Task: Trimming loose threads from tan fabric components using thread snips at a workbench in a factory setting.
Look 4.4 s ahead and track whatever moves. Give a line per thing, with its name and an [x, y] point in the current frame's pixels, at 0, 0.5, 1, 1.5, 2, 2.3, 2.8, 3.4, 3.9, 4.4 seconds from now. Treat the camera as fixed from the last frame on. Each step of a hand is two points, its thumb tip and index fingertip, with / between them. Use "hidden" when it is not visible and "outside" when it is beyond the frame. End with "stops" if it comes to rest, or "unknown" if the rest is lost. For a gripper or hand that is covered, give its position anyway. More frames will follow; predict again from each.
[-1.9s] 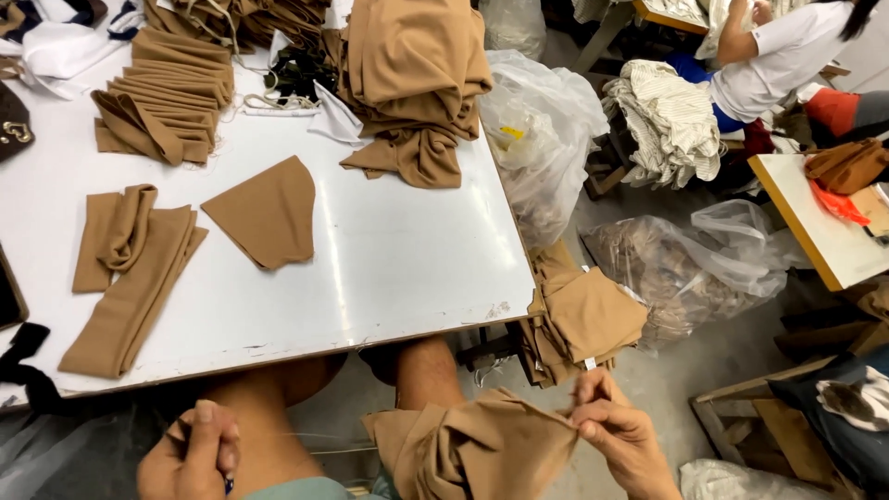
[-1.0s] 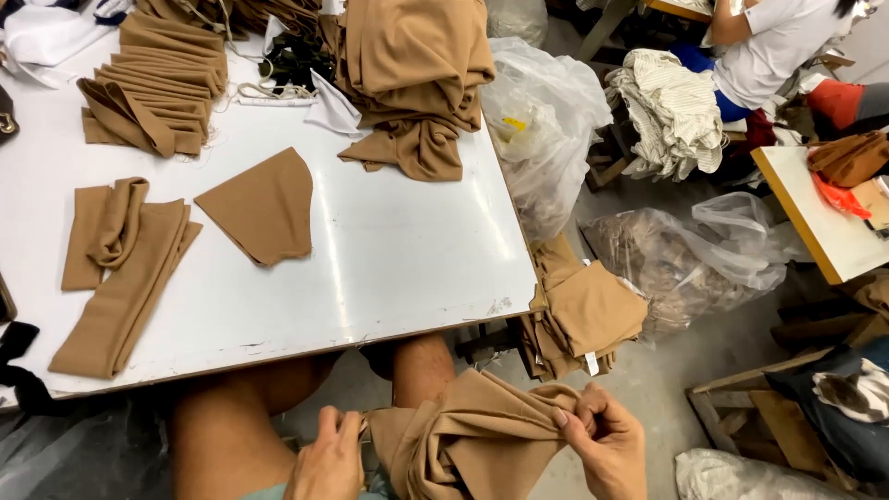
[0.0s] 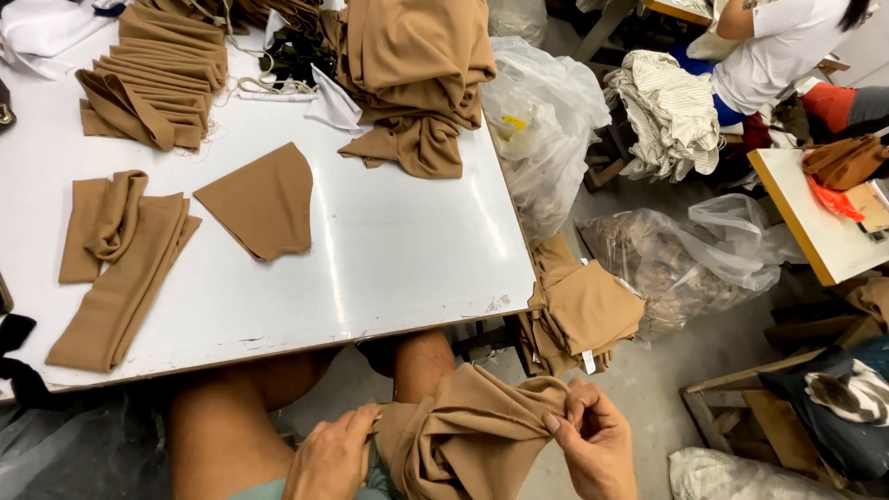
tan fabric garment: [465, 433] [481, 447] [491, 454] [473, 446] [460, 483] [448, 493] outside [403, 476] [427, 473] [442, 483]
blue thread snips: hidden hidden hidden [371, 411] outside [359, 478] [356, 474] [336, 358] [388, 377] [435, 395]
left hand: [365, 436]/[378, 410] [428, 401]/[427, 402] [458, 417]/[463, 411] [398, 403]/[402, 396] outside [383, 477]/[397, 450] [412, 485]/[402, 473] [331, 380]/[329, 352] [424, 397]/[418, 358] [443, 399]/[428, 367]
right hand: [549, 416]/[576, 426] [576, 417]/[590, 410] [589, 430]/[603, 416] [551, 425]/[567, 440] outside/[507, 479] [518, 481]/[492, 475] [502, 433]/[505, 424] [436, 379]/[433, 382] [430, 385]/[431, 382] [456, 386]/[443, 382]

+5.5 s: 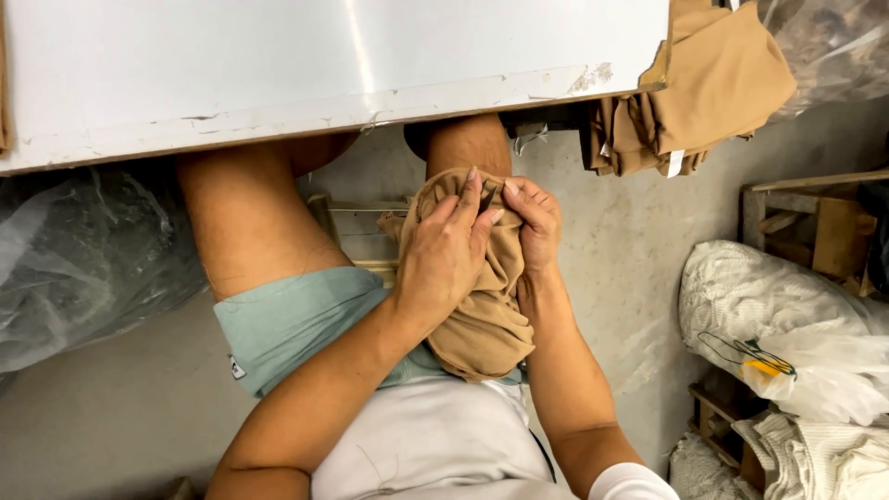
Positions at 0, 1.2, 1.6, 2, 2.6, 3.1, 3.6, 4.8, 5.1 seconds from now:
tan fabric garment: [482, 306] [471, 272] [464, 270] [467, 280] [500, 272] [538, 316] [507, 291] [479, 293] [494, 291]
blue thread snips: [485, 203] [411, 192] [374, 194] [393, 215] [388, 281] [433, 316] [414, 257] [410, 262] [405, 251]
left hand: [499, 212]/[481, 167] [439, 197]/[422, 169] [398, 187]/[390, 166] [416, 206]/[424, 200] [413, 277]/[393, 268] [481, 315]/[476, 309] [462, 261]/[455, 242] [455, 244]/[455, 243] [447, 238]/[449, 238]
right hand: [514, 192]/[498, 185] [518, 176]/[509, 168] [556, 186]/[560, 177] [493, 257]/[486, 262] [592, 271]/[574, 268] [597, 387]/[578, 358] [582, 237]/[573, 225] [498, 267]/[521, 249] [557, 277]/[565, 276]

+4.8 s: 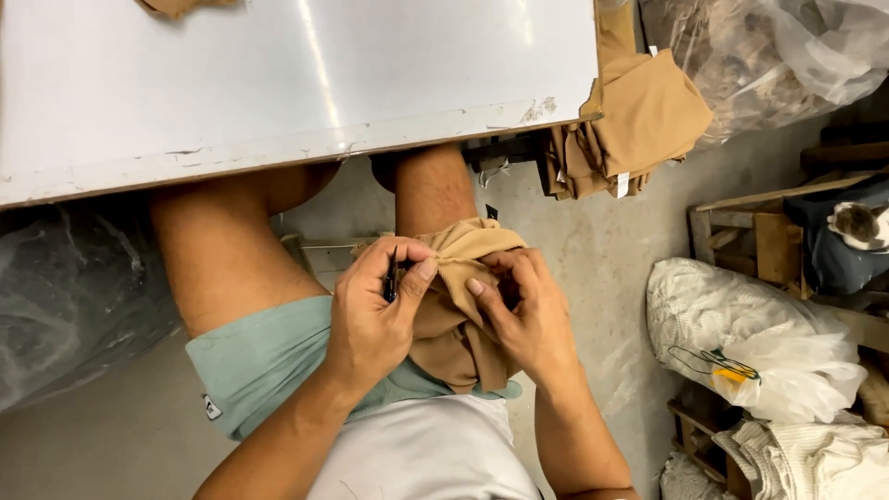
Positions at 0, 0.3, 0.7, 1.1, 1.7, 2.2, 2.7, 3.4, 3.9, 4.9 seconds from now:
tan fabric garment: [456, 306] [469, 303] [462, 314] [463, 308] [458, 304] [462, 307] [455, 297] [479, 302] [486, 305] [470, 293]
blue thread snips: [390, 278] [385, 269] [396, 279] [434, 318] [415, 310] [408, 305] [285, 284] [387, 343] [383, 311] [377, 243]
left hand: [430, 259]/[430, 259] [423, 255]/[425, 256] [433, 259]/[433, 247] [455, 287]/[457, 269] [419, 271]/[421, 273] [430, 274]/[433, 294] [306, 238]/[314, 244] [391, 344]/[406, 318] [175, 265]/[184, 270] [415, 232]/[394, 237]
right hand: [472, 283]/[490, 265] [525, 287]/[532, 285] [471, 292]/[474, 269] [469, 282]/[469, 268] [470, 287]/[467, 291] [479, 278]/[472, 285] [498, 291]/[498, 298] [500, 294]/[491, 297] [543, 280]/[533, 280] [680, 229]/[683, 229]

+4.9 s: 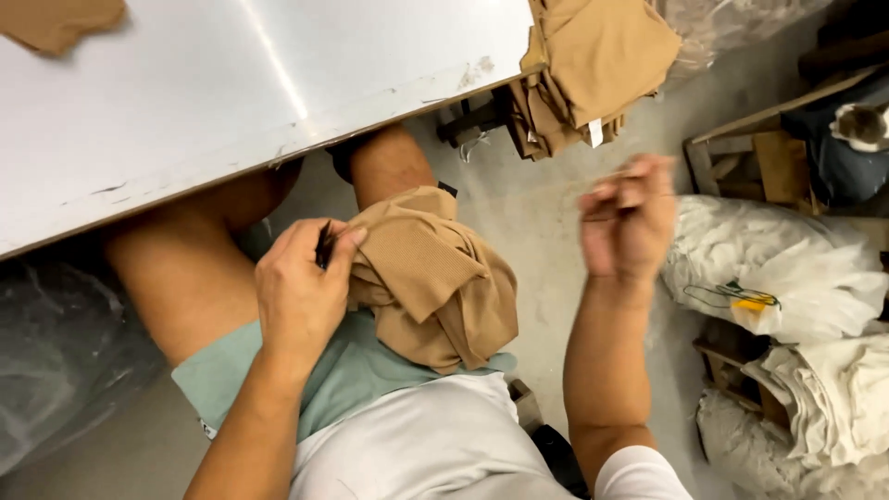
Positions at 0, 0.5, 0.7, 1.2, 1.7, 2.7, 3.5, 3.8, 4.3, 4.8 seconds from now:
tan fabric garment: [433, 278] [422, 280] [414, 280] [343, 314] [366, 305] [319, 280] [347, 303] [339, 280] [386, 268] [363, 271]
blue thread snips: [324, 246] [308, 229] hidden hidden hidden [207, 184] [276, 263] [213, 247] [255, 236] [274, 251]
left hand: [361, 227]/[341, 236] [328, 208]/[322, 209] [256, 192]/[275, 192] [294, 482]/[317, 457] [421, 437]/[443, 388] [235, 165]/[237, 195] [275, 188]/[286, 213] [199, 180]/[219, 199] [306, 231]/[269, 213] [306, 257]/[291, 270]

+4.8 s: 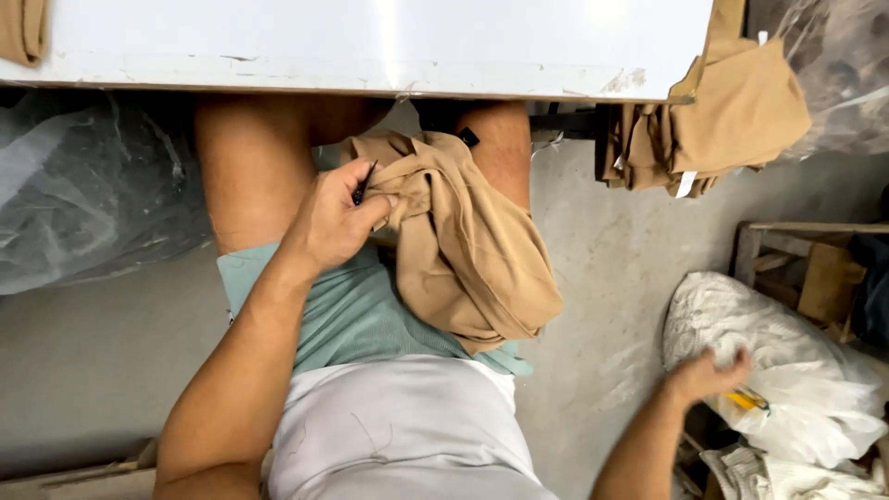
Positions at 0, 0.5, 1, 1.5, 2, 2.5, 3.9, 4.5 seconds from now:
tan fabric garment: [465, 243] [459, 241] [460, 250] [481, 250] [467, 253] [471, 226] [544, 248] [560, 285]
blue thread snips: [363, 185] [395, 193] [377, 172] [426, 193] [477, 215] [530, 238] [547, 226] [510, 223]
left hand: [390, 203]/[372, 210] [416, 218]/[426, 211] [395, 204]/[404, 199] [427, 221]/[423, 226] [405, 192]/[415, 190] [534, 253]/[542, 210] [537, 236]/[537, 203] [503, 214]/[505, 183]
right hand: [717, 360]/[749, 355] [452, 260]/[445, 249] [790, 323]/[801, 343] [690, 258]/[736, 230] [494, 201]/[485, 192] [564, 230]/[555, 244] [709, 306]/[783, 310] [524, 222]/[521, 211]

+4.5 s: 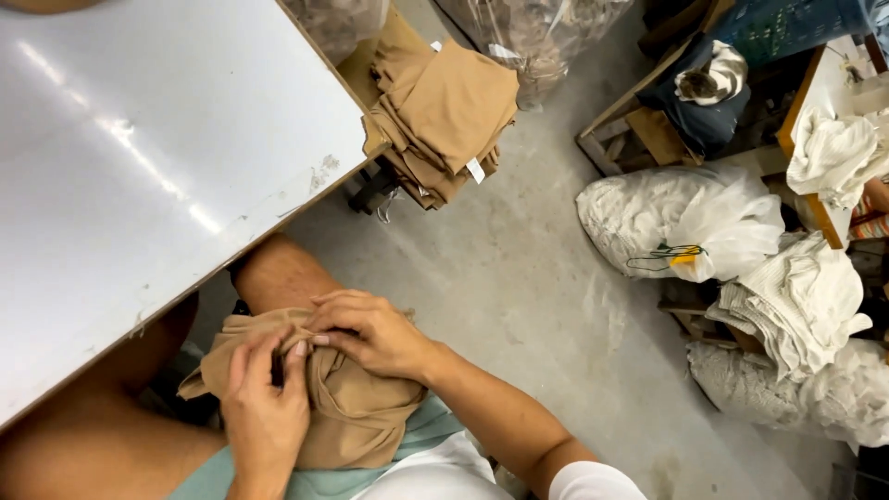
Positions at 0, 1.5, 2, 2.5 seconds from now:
tan fabric garment: [333, 396] [304, 436] [373, 380] [415, 346]
blue thread snips: [278, 368] outside stops
left hand: [296, 347]/[278, 323] [361, 499]/outside outside unknown
right hand: [316, 339]/[309, 332] outside/[433, 489] unknown

